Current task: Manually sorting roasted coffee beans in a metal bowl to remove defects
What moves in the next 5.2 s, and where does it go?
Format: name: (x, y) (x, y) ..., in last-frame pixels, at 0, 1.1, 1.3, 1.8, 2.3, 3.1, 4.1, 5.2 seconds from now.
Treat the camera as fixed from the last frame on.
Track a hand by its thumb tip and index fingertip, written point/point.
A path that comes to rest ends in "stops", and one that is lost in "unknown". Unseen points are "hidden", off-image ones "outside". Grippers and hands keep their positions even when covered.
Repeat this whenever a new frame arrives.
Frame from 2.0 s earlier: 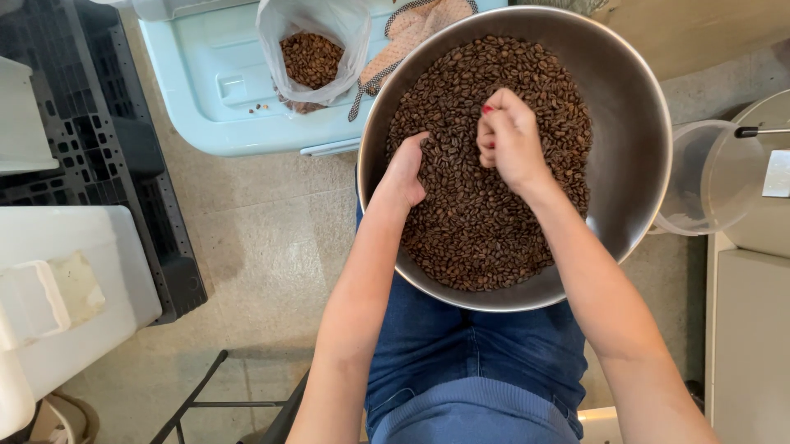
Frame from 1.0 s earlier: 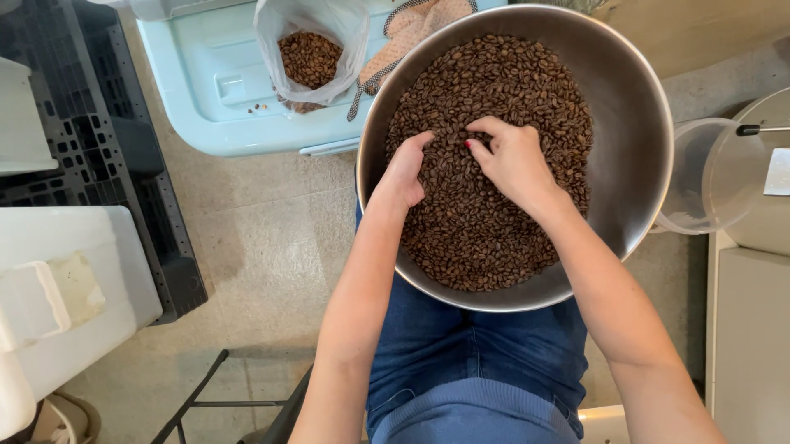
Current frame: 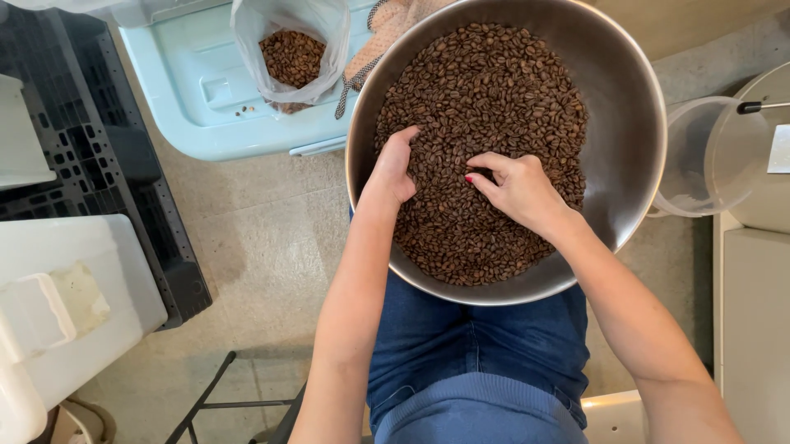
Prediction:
right hand: (478, 176)/(468, 167) (454, 161)/(446, 158) (458, 151)/(452, 155) (478, 157)/(460, 158) (463, 173)/(453, 173) (491, 157)/(487, 164) (442, 158)/(432, 161) (502, 94)/(497, 90)

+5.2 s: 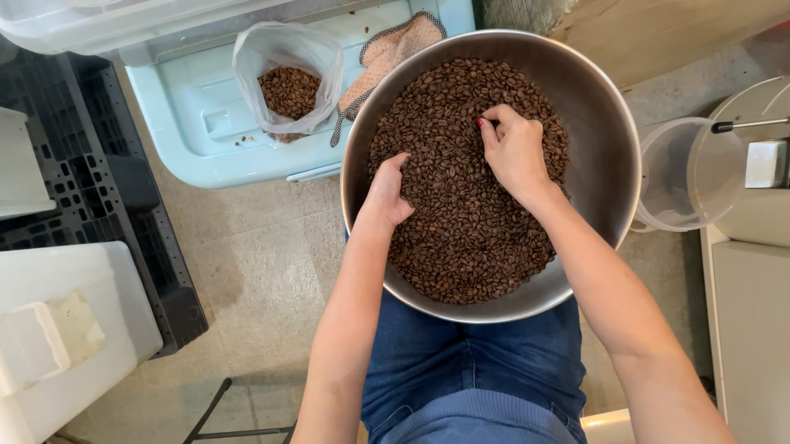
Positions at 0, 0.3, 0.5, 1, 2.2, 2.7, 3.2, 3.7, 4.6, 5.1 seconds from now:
right hand: (486, 122)/(482, 119) (506, 115)/(496, 126) (501, 132)/(483, 145) (463, 134)/(458, 128) (429, 140)/(422, 129) (426, 132)/(419, 130) (301, 88)/(302, 97) (279, 109)/(250, 60) (531, 150)/(523, 133) (530, 143)/(522, 136)

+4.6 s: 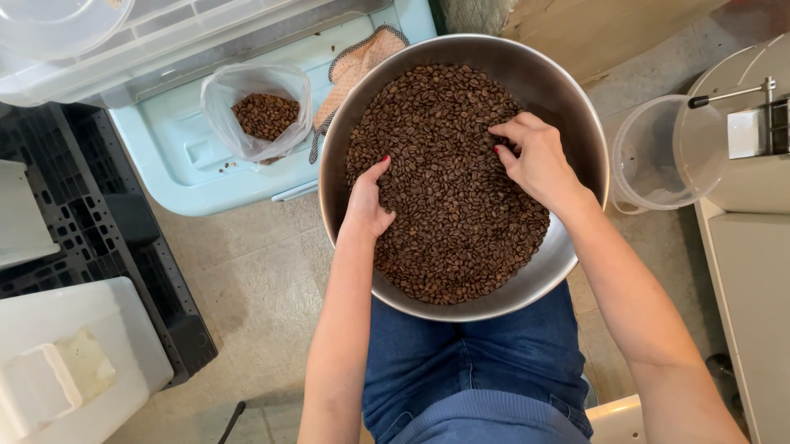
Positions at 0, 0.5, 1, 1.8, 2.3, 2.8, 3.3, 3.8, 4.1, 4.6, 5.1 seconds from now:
dark roasted coffee bean: hidden (494, 142) (499, 141) (478, 163) hidden hidden hidden hidden hidden hidden hidden
right hand: (501, 147)/(491, 132) (500, 141)/(492, 135) (500, 140)/(481, 136) (487, 167)/(468, 144) (506, 153)/(487, 147) (460, 164)/(446, 160) (467, 168)/(454, 160) (463, 159)/(459, 160) (472, 159)/(456, 172) (453, 166)/(441, 163) (422, 178)/(416, 168)

